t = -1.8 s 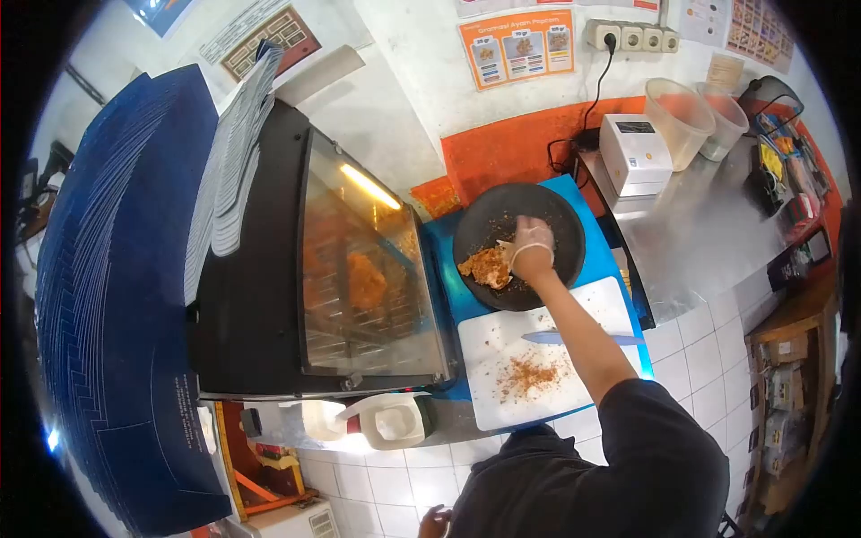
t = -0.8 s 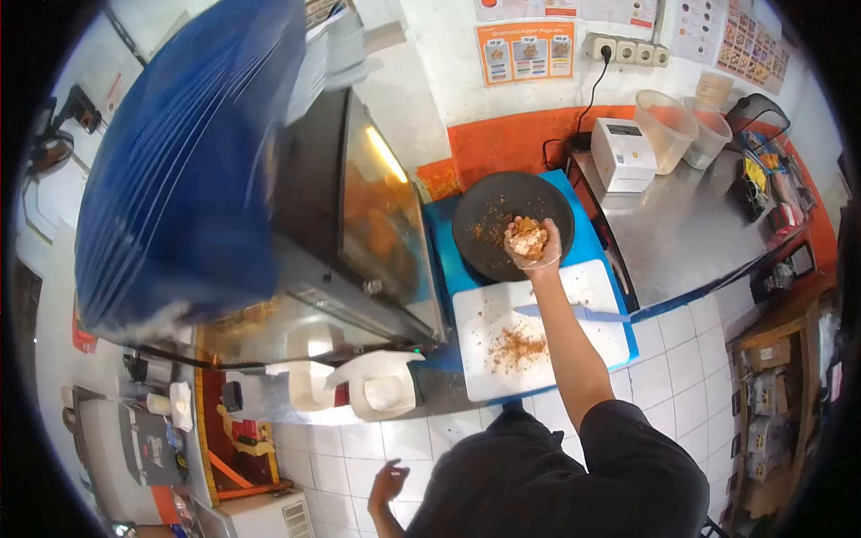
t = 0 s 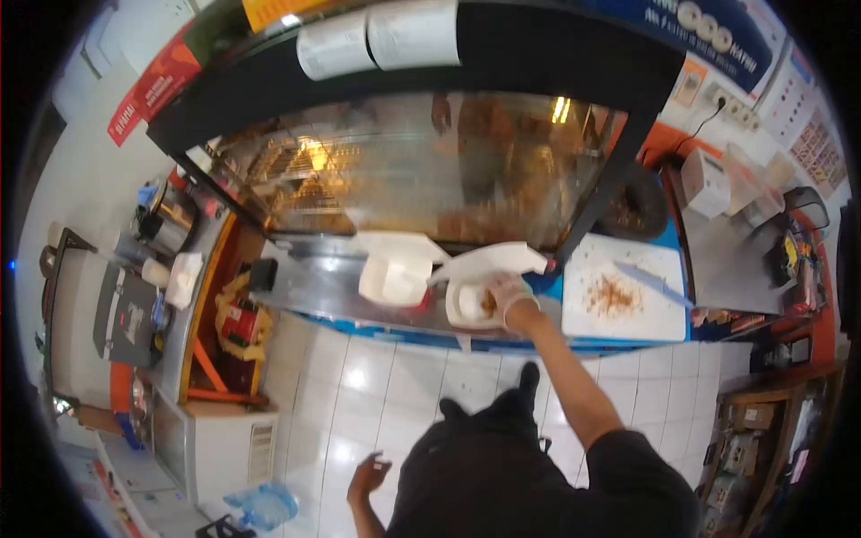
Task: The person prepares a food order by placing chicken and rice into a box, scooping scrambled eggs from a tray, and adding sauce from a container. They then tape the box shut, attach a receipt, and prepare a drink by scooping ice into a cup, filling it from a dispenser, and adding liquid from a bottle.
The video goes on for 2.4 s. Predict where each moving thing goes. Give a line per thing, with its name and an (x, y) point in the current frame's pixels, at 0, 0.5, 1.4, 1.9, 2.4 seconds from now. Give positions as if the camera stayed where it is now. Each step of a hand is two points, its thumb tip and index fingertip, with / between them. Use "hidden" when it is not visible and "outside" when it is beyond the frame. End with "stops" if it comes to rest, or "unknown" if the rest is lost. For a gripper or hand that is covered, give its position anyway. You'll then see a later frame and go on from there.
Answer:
left hand: (391, 464)/(379, 453) (563, 345)/(561, 297) (662, 233)/(662, 225) (645, 272)/(638, 254) (470, 148)/(408, 177)
right hand: (493, 307)/(486, 286) (572, 286)/(578, 276) (669, 238)/(658, 228) (653, 275)/(647, 261) (630, 261)/(620, 245)

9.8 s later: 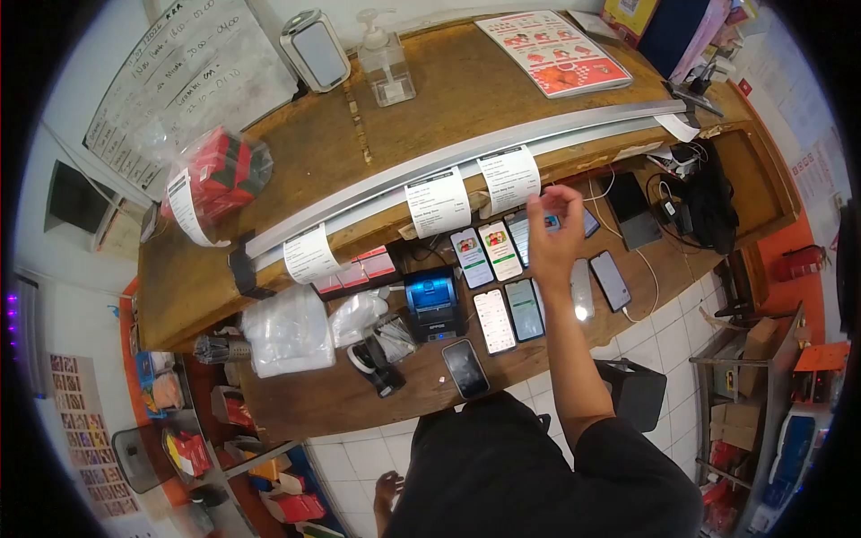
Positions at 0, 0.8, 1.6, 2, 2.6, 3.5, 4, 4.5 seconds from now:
printed order receipt: (309, 254) (309, 254) (309, 254) (309, 254) (309, 254) (315, 264) (321, 216) outside
left hand: (396, 475)/(396, 470) (389, 476)/(390, 472) (404, 471)/(403, 468) (403, 477)/(406, 475) (408, 474)/(406, 469) (415, 477)/(414, 473) (400, 470)/(402, 469) (411, 475)/(407, 468)
right hand: (531, 197)/(546, 194) (526, 204)/(538, 191) (545, 206)/(534, 175) (533, 186)/(527, 166) (504, 174)/(509, 151) (337, 280)/(333, 265) (345, 218)/(318, 173) outside

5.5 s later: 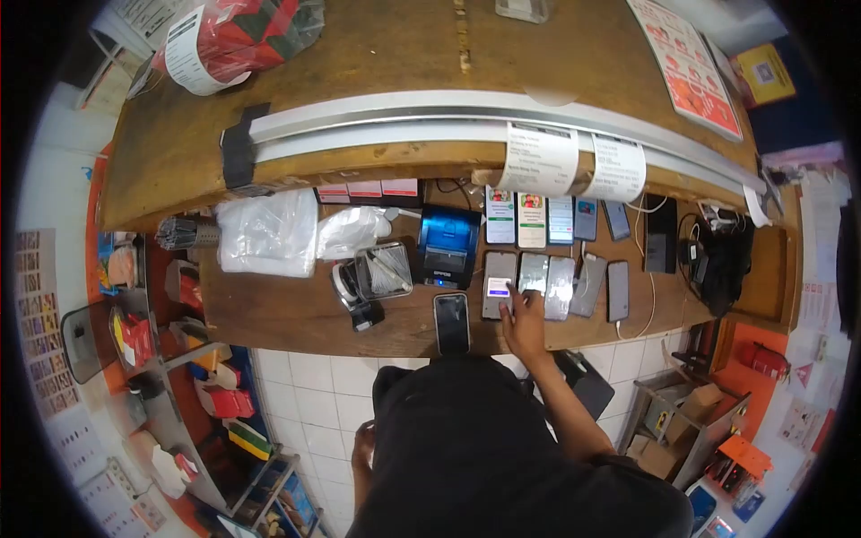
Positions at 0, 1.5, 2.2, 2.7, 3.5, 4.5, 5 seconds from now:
left hand: (371, 423)/(371, 415) (310, 495)/(311, 490) (197, 493)/(198, 490) (178, 464)/(179, 462) (170, 461)/(176, 465) (131, 374)/(134, 369) (132, 361)/(134, 356)
right hand: (506, 307)/(511, 283) (244, 440)/(243, 438) (197, 468)/(192, 468) (181, 452)/(178, 450) (124, 391)/(124, 387) (123, 353)/(123, 350) (131, 352)/(131, 350)

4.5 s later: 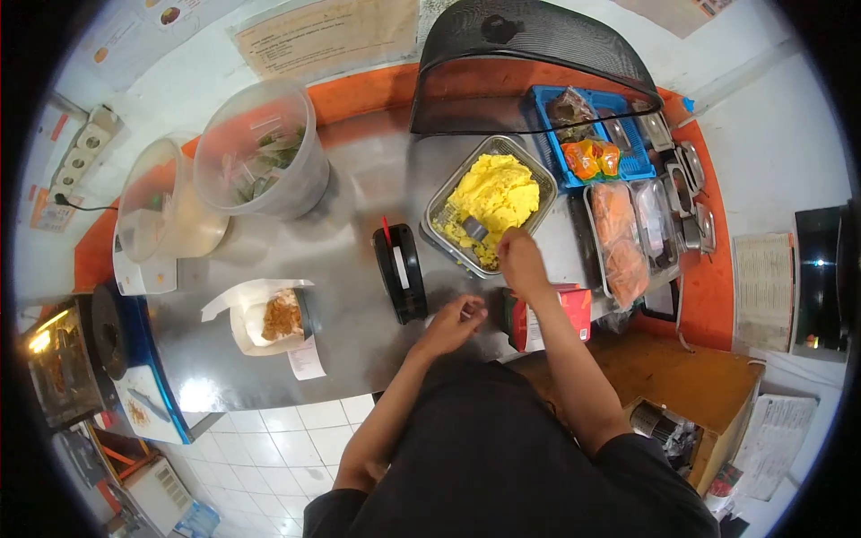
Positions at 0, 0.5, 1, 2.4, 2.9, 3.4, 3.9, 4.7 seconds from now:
small metal scoop: (476, 230) (464, 230) (495, 209) (491, 256) (514, 216) (302, 321) (290, 309) (491, 233)
portion of scrambled egg: hidden hidden hidden (489, 257) (511, 216) (300, 320) (292, 330) (292, 330)
left hand: (483, 313)/(480, 302) (497, 296)/(492, 279) (502, 286)/(484, 269) (501, 296)/(479, 266) (492, 319)/(492, 298) (367, 407)/(371, 385) (296, 446)/(300, 429) (386, 411)/(391, 393)
right hand: (498, 246)/(503, 245) (488, 253)/(490, 250) (516, 244)/(514, 232) (520, 241)/(519, 244) (545, 223)/(540, 227) (325, 322)/(330, 324) (307, 332)/(311, 330) (611, 225)/(608, 219)

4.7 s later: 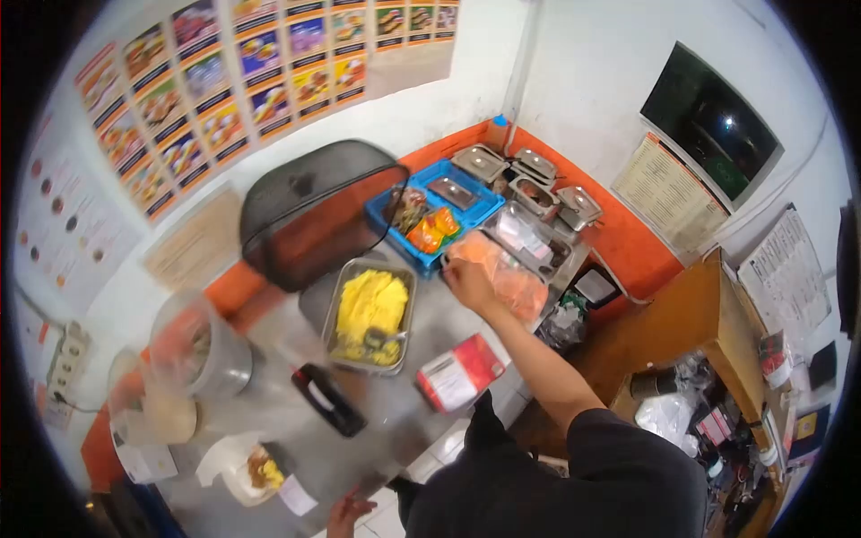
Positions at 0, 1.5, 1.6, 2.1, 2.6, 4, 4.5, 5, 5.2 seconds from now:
small clear plastic bag: hidden (575, 225) (586, 242) (574, 255) (556, 272) (546, 205) (541, 203) (547, 206) (551, 207)
black sauce spoon: hidden hidden hidden hidden (581, 180) (545, 176) (548, 179) (533, 170) (541, 174)
left hand: (358, 505)/(359, 491) (582, 256)/(572, 253) (574, 250)/(571, 253) (570, 264)/(566, 261) (562, 275)/(556, 272) (557, 211)/(547, 197) (550, 207)/(542, 194) (556, 210)/(549, 198) (560, 212)/(553, 199)
right hand: (451, 274)/(449, 271) (577, 237)/(575, 236) (588, 241)/(586, 241) (588, 263)/(586, 258) (564, 268)/(559, 271) (560, 206)/(558, 203) (561, 195)/(557, 196) (549, 191)/(546, 192) (555, 197)/(553, 198)

